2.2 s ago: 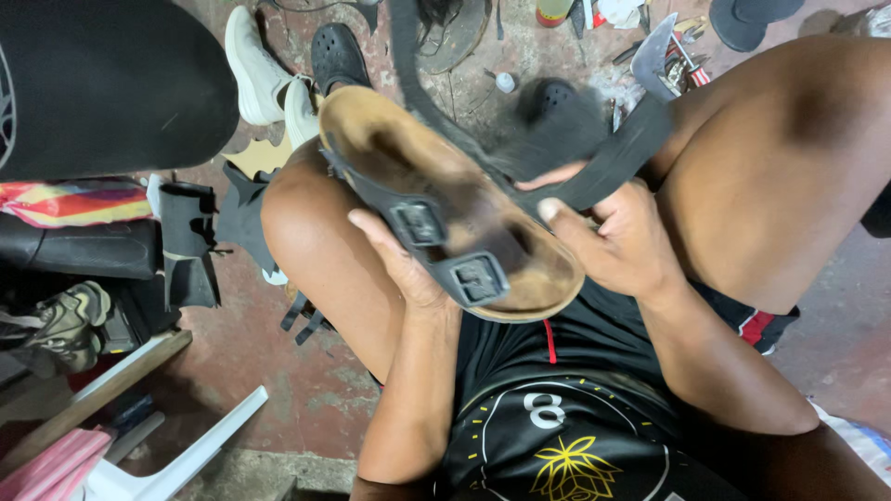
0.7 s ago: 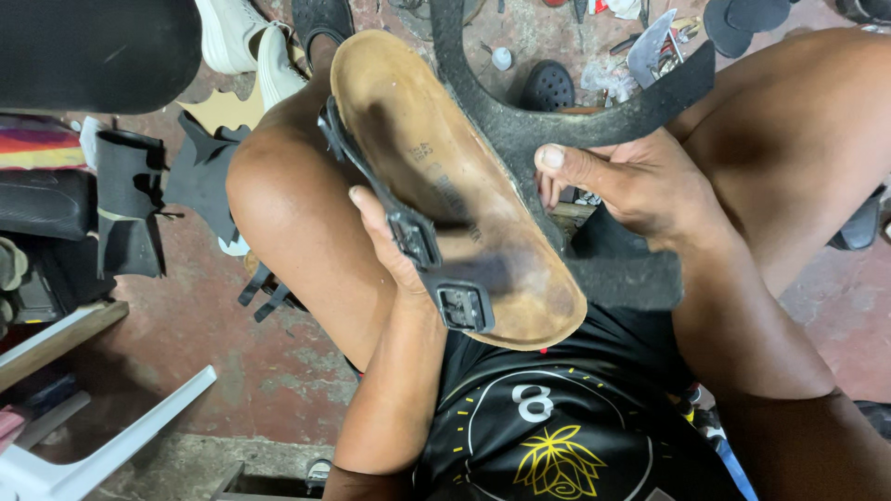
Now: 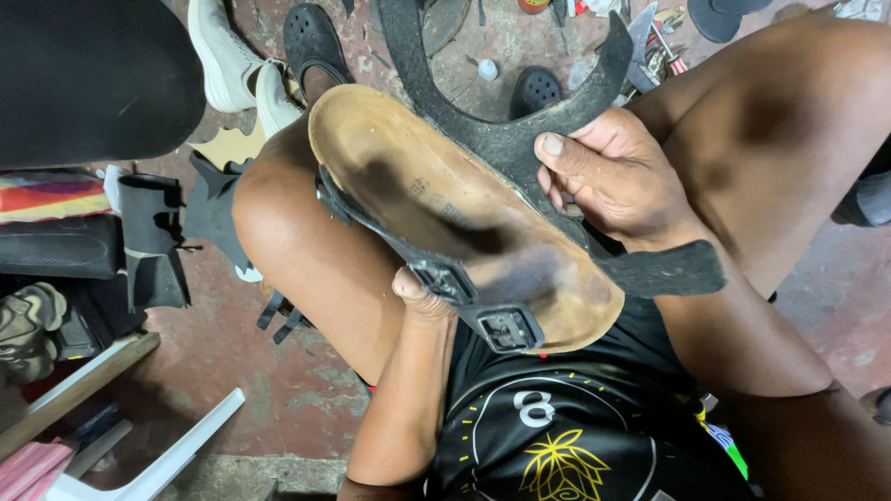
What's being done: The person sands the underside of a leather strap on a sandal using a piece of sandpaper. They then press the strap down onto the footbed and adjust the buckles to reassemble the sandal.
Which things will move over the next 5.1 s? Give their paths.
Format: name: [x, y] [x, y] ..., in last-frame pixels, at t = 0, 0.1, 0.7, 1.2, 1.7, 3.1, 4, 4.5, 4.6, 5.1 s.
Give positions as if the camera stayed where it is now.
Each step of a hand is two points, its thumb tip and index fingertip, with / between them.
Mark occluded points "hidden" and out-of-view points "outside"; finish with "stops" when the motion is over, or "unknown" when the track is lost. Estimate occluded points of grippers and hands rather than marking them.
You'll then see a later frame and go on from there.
tan sandal with black buckled straps: [466, 223] [466, 224] [463, 235] [455, 203] [456, 224] [604, 247] [187, 119] [147, 116] [155, 106] [117, 61]
piece of red sandpaper: hidden hidden hidden hidden hidden hidden [534, 213] [534, 213] [530, 209] [509, 183]
left hand: [405, 275]/[453, 235] [406, 263]/[460, 221] [407, 255]/[460, 197] [392, 263]/[433, 183] [338, 228]/[413, 151] [511, 233]/[537, 203] outside [63, 179]/[60, 138] [65, 180]/[63, 145] [74, 185]/[107, 112]
right hand: [554, 142]/[532, 153] [553, 139]/[533, 157] [564, 144]/[547, 169] [634, 126]/[552, 125] [580, 145]/[564, 152] [531, 135]/[548, 142] outside/[462, 15] [492, 182]/[499, 175] [506, 196]/[512, 192] [512, 216]/[519, 214]

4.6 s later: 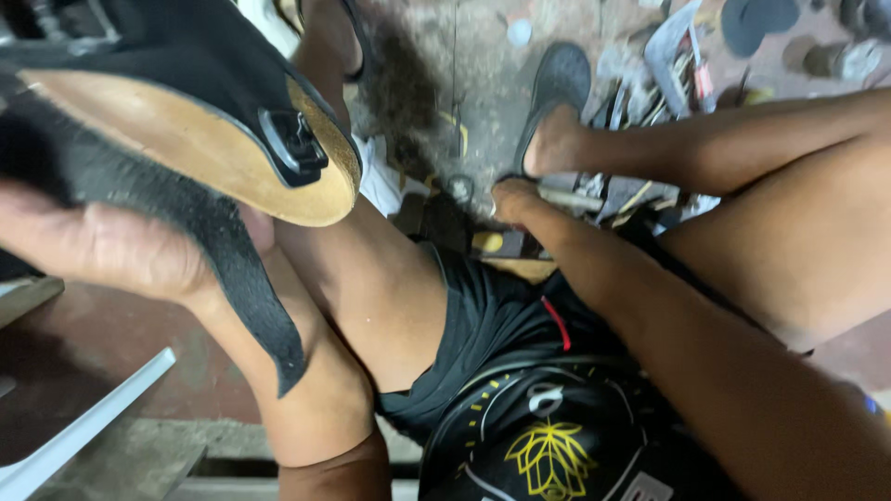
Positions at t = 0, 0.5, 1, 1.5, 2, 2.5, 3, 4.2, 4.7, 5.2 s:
tan sandal with black buckled straps: [153, 97] [102, 24] [106, 92] [136, 65] [234, 78] [271, 155] [298, 162] [319, 210] [323, 197] [333, 206]
piece of red sandpaper: [516, 227] [505, 202] [490, 168] [484, 220] [411, 194] [431, 166] [432, 133] [390, 238] [384, 213] [424, 221]
left hand: [8, 206]/outside [13, 199]/[72, 90] [24, 207]/[21, 61] [95, 185]/[65, 39] [224, 205]/[226, 121] [294, 283]/[173, 159] [328, 288]/[223, 190] [357, 306]/[360, 282] [368, 295]/[365, 278] [364, 298]/[368, 279]
right hand: [499, 215]/[505, 211] [502, 236]/[509, 234] [474, 174]/[452, 154] [476, 258]/[465, 215] [391, 293]/[383, 235] [384, 267]/[372, 184] [383, 232]/[383, 157] [359, 309]/[326, 262] [345, 295]/[312, 262] [372, 298]/[343, 261]

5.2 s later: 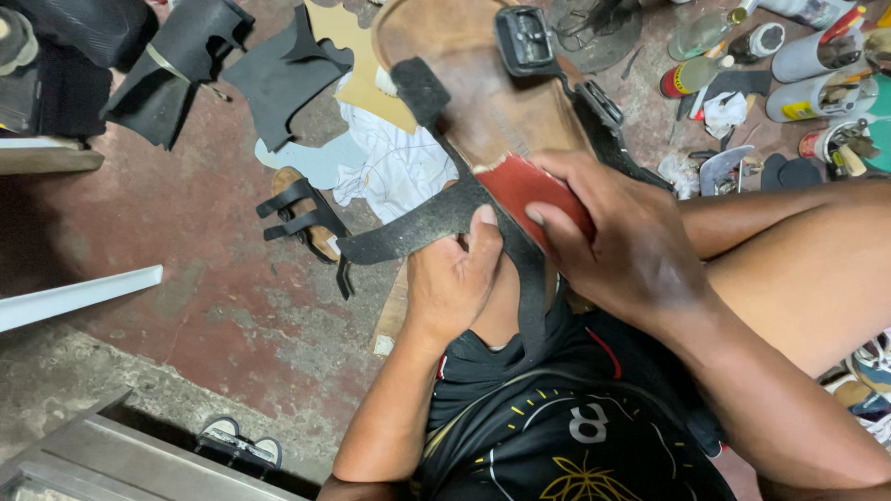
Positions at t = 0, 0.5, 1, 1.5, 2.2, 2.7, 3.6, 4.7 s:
tan sandal with black buckled straps: [508, 125] [498, 106] [508, 118] [484, 99] [520, 139] [497, 109] [499, 111] [514, 137]
piece of red sandpaper: [532, 193] [521, 164] [540, 187] [516, 155] [554, 205] [538, 167] [533, 167] [562, 219]
left hand: [490, 216]/[490, 207] [491, 209]/[492, 208] [495, 209]/[498, 204] [486, 214]/[492, 199] [500, 216]/[504, 203] [497, 218]/[508, 199] [505, 220]/[506, 208] [509, 223]/[513, 207]
right hand: [531, 204]/[535, 155] [516, 182]/[529, 134] [529, 199]/[545, 153] [515, 168]/[524, 129] [547, 217]/[553, 175] [530, 177]/[541, 139] [525, 182]/[538, 143] [544, 229]/[568, 225]

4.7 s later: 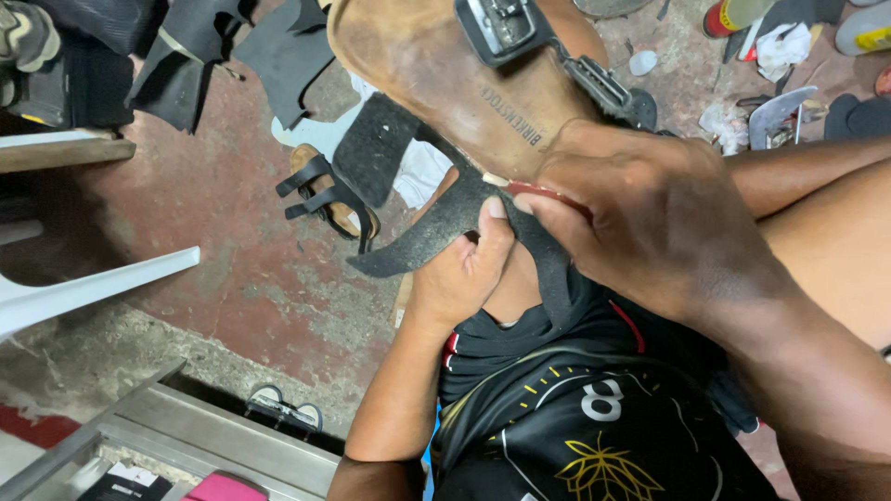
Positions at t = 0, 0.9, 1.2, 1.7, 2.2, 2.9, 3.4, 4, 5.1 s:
tan sandal with black buckled straps: [494, 111] [492, 109] [502, 113] [481, 95] [506, 117] [501, 111] [469, 91] [493, 114] [498, 122]
piece of red sandpaper: [543, 195] [531, 180] [532, 185] [503, 155] [538, 194] [534, 182] [494, 146] [521, 184] [539, 199]
left hand: [495, 202]/[500, 185] [494, 206]/[503, 201] [492, 197]/[500, 198] [495, 199]/[503, 209] [498, 205]/[504, 214] [493, 202]/[499, 218] [492, 208]/[499, 233] [489, 206]/[495, 235] [489, 208]/[495, 238]
right hand: [525, 207]/[551, 201] [511, 180]/[522, 171] [519, 183]/[531, 178] [496, 163]/[518, 153] [523, 190]/[545, 183] [513, 190]/[540, 174] [487, 164]/[502, 139] [513, 195]/[539, 183] [523, 206]/[540, 193]

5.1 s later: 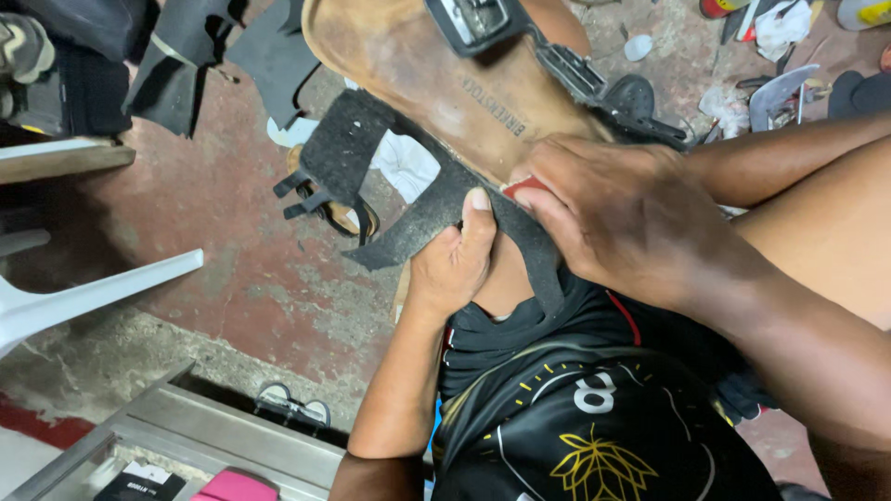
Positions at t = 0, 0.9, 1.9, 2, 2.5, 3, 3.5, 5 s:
tan sandal with black buckled straps: [487, 109] [467, 100] [482, 104] [464, 101] [464, 103] [481, 110] [479, 104] [451, 75]
piece of red sandpaper: [526, 186] [493, 162] [524, 178] [491, 161] [522, 145] [527, 187] [508, 176] [470, 136]
left hand: [482, 197]/[490, 227] [475, 196]/[488, 225] [474, 193]/[485, 223] [476, 194]/[489, 224] [472, 195]/[482, 233] [476, 195]/[488, 220] [453, 185]/[469, 176] [479, 185]/[485, 169]
right hand: [510, 195]/[526, 180] [489, 181]/[502, 163] [503, 188]/[518, 173] [492, 175]/[503, 163] [513, 157]/[516, 141] [515, 204]/[527, 186] [497, 193]/[520, 175] [466, 154]/[499, 143]

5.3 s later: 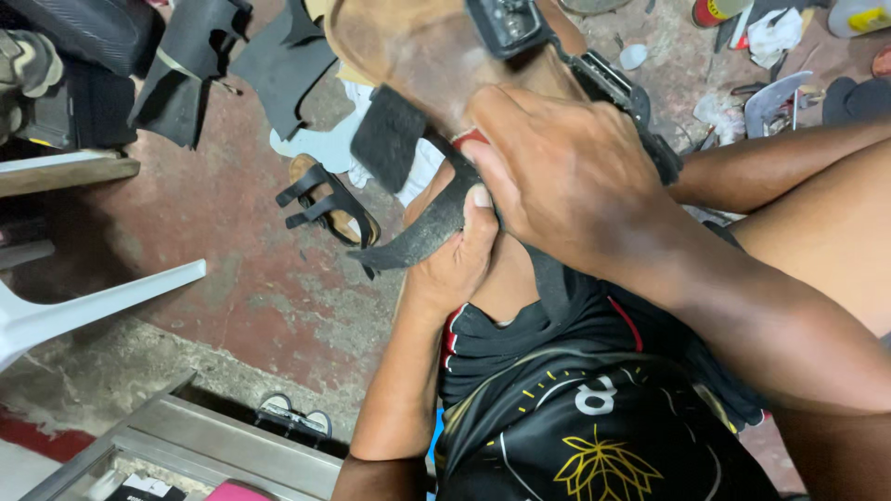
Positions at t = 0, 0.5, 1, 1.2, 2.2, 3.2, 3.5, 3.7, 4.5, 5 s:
tan sandal with black buckled straps: [457, 81] [485, 104] [485, 94] [453, 75] [455, 72] [484, 90] [490, 88] [460, 77] [475, 69] [472, 68]
piece of red sandpaper: [471, 139] [512, 168] [491, 162] [467, 128] [477, 123] [487, 160] [490, 159] [466, 128] [500, 138] [485, 124]
left hand: [482, 186]/[484, 168] [474, 182]/[486, 172] [472, 177]/[482, 166] [477, 178]/[482, 157] [475, 183]/[480, 170] [461, 177]/[470, 165] [473, 175]/[473, 168] [478, 179]/[479, 154] [480, 179]/[474, 143] [483, 176]/[482, 165]
right hand: [465, 149]/[493, 138] [508, 185]/[533, 170] [480, 169]/[507, 154] [469, 147]/[495, 131] [467, 137]/[487, 116] [472, 169]/[507, 159] [479, 165]/[511, 155] [466, 138]/[492, 123] [485, 150]/[486, 117] [478, 140]/[493, 123]

